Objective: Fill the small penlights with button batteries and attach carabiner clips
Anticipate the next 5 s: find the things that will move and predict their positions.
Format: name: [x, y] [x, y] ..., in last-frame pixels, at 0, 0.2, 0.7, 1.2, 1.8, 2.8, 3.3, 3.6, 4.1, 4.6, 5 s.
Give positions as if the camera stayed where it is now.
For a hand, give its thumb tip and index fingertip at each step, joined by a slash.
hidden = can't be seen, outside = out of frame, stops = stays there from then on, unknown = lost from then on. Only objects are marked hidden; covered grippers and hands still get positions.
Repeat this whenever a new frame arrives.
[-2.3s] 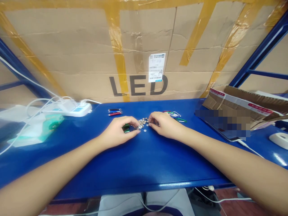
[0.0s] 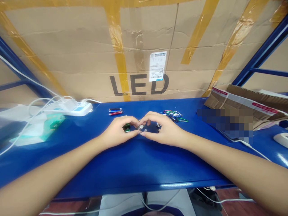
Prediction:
silver button battery: hidden hidden hidden hidden hidden [148, 124] [147, 123] [143, 125] [142, 130] [142, 127] [141, 126]
right hand: [143, 132]/[140, 127] [144, 130]/[142, 126] [144, 128]/[143, 129] [145, 128]/[142, 124] [144, 128]/[141, 127] [150, 125]/[148, 124] [149, 123]/[149, 124] [144, 125]/[146, 126] [141, 129]/[145, 128] [147, 124]/[143, 124] [148, 127]/[144, 127]

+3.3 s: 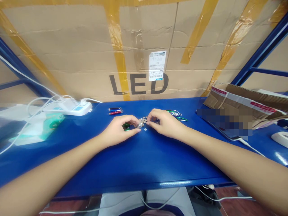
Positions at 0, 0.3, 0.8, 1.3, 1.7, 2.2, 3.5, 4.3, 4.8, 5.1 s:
silver penlight: [139, 127] [139, 127] [140, 130] [141, 127] [140, 126] [140, 126] [140, 127] [141, 126] [139, 123] [135, 119]
small penlight end cap: hidden hidden hidden hidden hidden hidden [157, 120] [149, 119] [146, 117] [146, 114]
silver button battery: [147, 122] [143, 124] [142, 129] [142, 126] [141, 125] [141, 125] hidden hidden hidden hidden
left hand: [141, 130]/[140, 127] [141, 130]/[141, 126] [140, 132]/[142, 130] [141, 131]/[141, 127] [140, 131]/[140, 127] [141, 130]/[141, 127] [142, 131]/[140, 127] [142, 130]/[144, 125] [141, 127]/[145, 122] [138, 121]/[143, 116]
right hand: [149, 122]/[148, 123] [143, 124]/[145, 125] [141, 128]/[145, 128] [147, 123]/[142, 123] [148, 126]/[143, 126] [147, 129]/[144, 128] [160, 121]/[155, 121] [151, 121]/[149, 121] [145, 117]/[145, 116] [146, 115]/[146, 112]

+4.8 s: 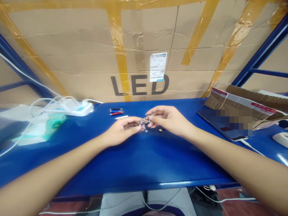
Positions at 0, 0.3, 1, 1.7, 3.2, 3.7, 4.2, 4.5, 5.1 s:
silver penlight: [141, 124] [136, 119] [137, 124] [143, 125] [144, 136] [142, 130] [144, 127] [143, 130] [143, 128]
small penlight end cap: [147, 118] [147, 114] [150, 110] [146, 120] [150, 133] [147, 128] [147, 125] [147, 128] [147, 125]
left hand: [143, 128]/[146, 123] [139, 121]/[144, 116] [141, 123]/[150, 121] [144, 126]/[149, 130] [145, 134]/[153, 144] [143, 135]/[151, 131] [144, 129]/[143, 139] [143, 133]/[148, 134] [144, 129]/[143, 137]
right hand: [147, 118]/[146, 116] [148, 116]/[148, 113] [150, 112]/[151, 110] [148, 119]/[148, 119] [153, 136]/[155, 145] [143, 125]/[158, 136] [144, 121]/[152, 128] [144, 122]/[153, 132] [145, 119]/[152, 129]

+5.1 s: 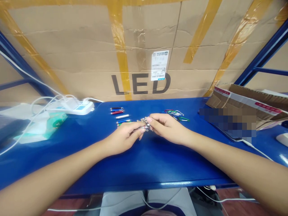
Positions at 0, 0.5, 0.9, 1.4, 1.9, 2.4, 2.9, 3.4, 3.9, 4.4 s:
silver penlight: [144, 127] [145, 126] [147, 134] [146, 131] [146, 126] [147, 133] [138, 121] [120, 111] [120, 113] [119, 113]
small penlight end cap: [148, 125] [148, 124] [150, 132] [149, 130] [149, 124] [151, 130] [142, 118] [124, 110] hidden hidden
left hand: [145, 129]/[144, 137] [145, 127]/[150, 131] [149, 134]/[155, 143] [147, 135]/[148, 140] [146, 129]/[150, 130] [150, 131]/[154, 140] [142, 120]/[143, 125] [120, 112]/[123, 110] [122, 114]/[124, 113] [122, 118]/[124, 118]
right hand: [146, 118]/[154, 129] [149, 120]/[153, 129] [152, 129]/[158, 141] [149, 125]/[156, 135] [145, 117]/[152, 128] [150, 126]/[156, 138] [149, 112]/[151, 125] [148, 120]/[159, 127] [153, 124]/[151, 125] [154, 124]/[150, 121]

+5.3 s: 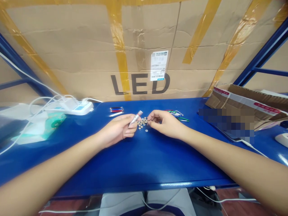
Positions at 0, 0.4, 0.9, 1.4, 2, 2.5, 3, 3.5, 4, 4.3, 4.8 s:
silver penlight: [135, 118] [139, 123] [138, 123] [136, 123] [137, 130] [141, 128] [140, 132] [139, 127] stops
silver button battery: [148, 122] [147, 116] [149, 114] [144, 118] [140, 129] [143, 129] [142, 131] [141, 127] stops
left hand: [137, 116]/[141, 120] [141, 119]/[147, 126] [141, 121]/[146, 127] [139, 122]/[138, 131] [144, 128]/[145, 131] [143, 126]/[141, 134] [143, 124]/[143, 133] [141, 122]/[141, 130] stops
right hand: [149, 123]/[149, 122] [148, 115]/[147, 113] [149, 112]/[148, 111] [146, 120]/[144, 117] [144, 131]/[140, 128] [149, 120]/[144, 119] [151, 124]/[147, 123] [152, 125]/[147, 123] [153, 123]/[147, 121] [150, 124]/[142, 119] [156, 121]/[149, 120]

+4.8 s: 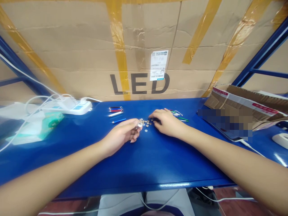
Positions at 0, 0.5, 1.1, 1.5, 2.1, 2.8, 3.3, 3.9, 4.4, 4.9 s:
silver button battery: hidden [152, 122] [157, 122] [151, 119] [147, 121] [145, 119] [144, 121] [142, 127] stops
right hand: [155, 121]/[148, 120] [153, 122]/[152, 123] [158, 122]/[158, 122] [152, 119]/[153, 119] [149, 122]/[148, 123] [150, 121]/[141, 119] [149, 122]/[140, 119] [145, 129]/[137, 127] [146, 131]/[138, 121] [152, 125]/[151, 125]

